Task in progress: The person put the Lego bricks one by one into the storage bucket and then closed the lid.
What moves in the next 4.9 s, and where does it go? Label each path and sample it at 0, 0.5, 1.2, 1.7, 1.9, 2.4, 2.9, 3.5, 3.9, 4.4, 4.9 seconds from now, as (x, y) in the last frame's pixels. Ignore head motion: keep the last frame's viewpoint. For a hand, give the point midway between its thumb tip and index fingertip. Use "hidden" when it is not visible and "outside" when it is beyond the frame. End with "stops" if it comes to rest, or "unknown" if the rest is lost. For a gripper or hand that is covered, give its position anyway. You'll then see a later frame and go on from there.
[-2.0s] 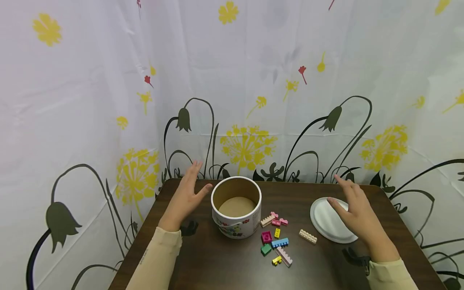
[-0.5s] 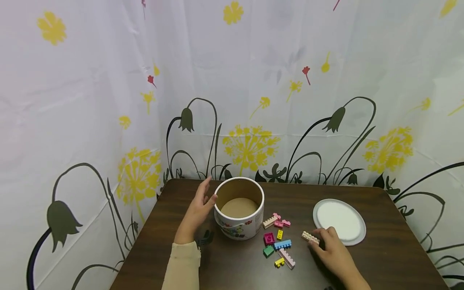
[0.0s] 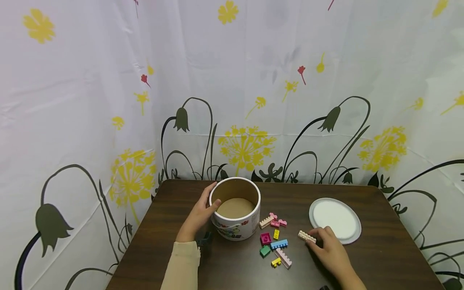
long cream Lego brick: (307, 237) (307, 236) (309, 231) (289, 210) (273, 192) (245, 173) (232, 186) (231, 187) (235, 214) stops
right hand: (297, 236) (297, 237) (299, 232) (280, 211) (265, 196) (237, 177) (226, 189) (224, 189) (225, 186) (258, 186) (280, 209)

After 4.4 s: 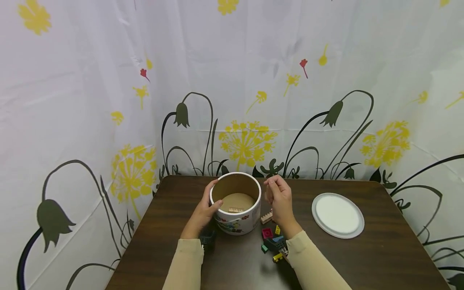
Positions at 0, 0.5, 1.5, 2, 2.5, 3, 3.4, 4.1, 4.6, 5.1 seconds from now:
long blue Lego brick: (278, 239) (278, 239) (278, 239) (280, 238) (283, 231) (288, 227) (292, 222) (272, 189) (236, 164) (227, 178)
right hand: (259, 181) (282, 205) (276, 232) (274, 235) (277, 230) (280, 225) (285, 221) (266, 189) (231, 165) (220, 174)

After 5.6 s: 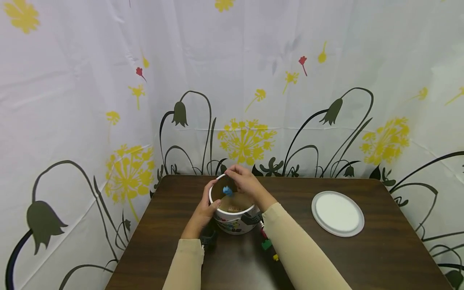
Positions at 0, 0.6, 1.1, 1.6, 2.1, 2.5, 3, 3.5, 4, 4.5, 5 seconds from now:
long pale pink Lego brick: (284, 251) (284, 251) (284, 251) (284, 251) (284, 251) (284, 251) (284, 251) (285, 251) (295, 230) (296, 225) (292, 226)
right hand: (218, 172) (218, 173) (224, 172) (231, 177) (268, 186) (274, 210) (272, 243) (273, 249) (284, 225) (285, 222) (285, 220)

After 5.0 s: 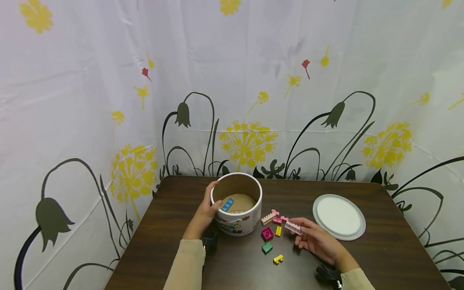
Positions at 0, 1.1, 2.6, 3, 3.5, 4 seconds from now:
long pale pink Lego brick: (294, 228) (225, 173) (236, 199) stops
right hand: (286, 222) (221, 172) (226, 171) (228, 170) (259, 169) (274, 185)

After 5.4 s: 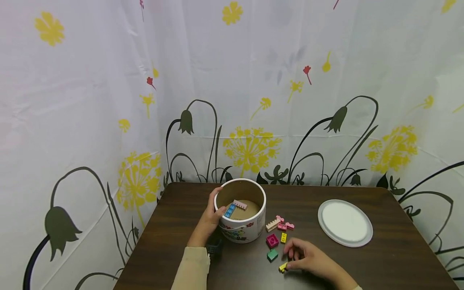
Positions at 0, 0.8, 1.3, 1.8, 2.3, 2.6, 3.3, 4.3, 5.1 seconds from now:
small yellow Lego brick: (283, 267) (284, 266) (284, 267) (285, 255) (289, 250) (292, 239) (270, 190) (235, 177) hidden
right hand: (276, 257) (275, 261) (274, 263) (276, 254) (278, 243) (280, 236) (261, 187) (227, 173) (226, 176)

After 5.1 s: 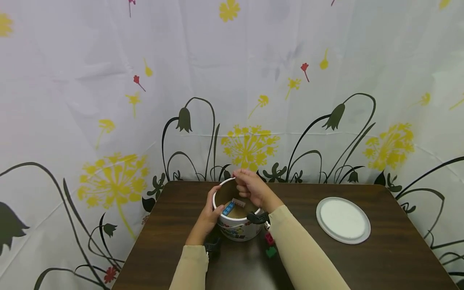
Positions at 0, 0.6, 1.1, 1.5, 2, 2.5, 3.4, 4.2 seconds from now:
right hand: (224, 175) (233, 170) (253, 182) (270, 202) (269, 227) (268, 240) (263, 251) (263, 252)

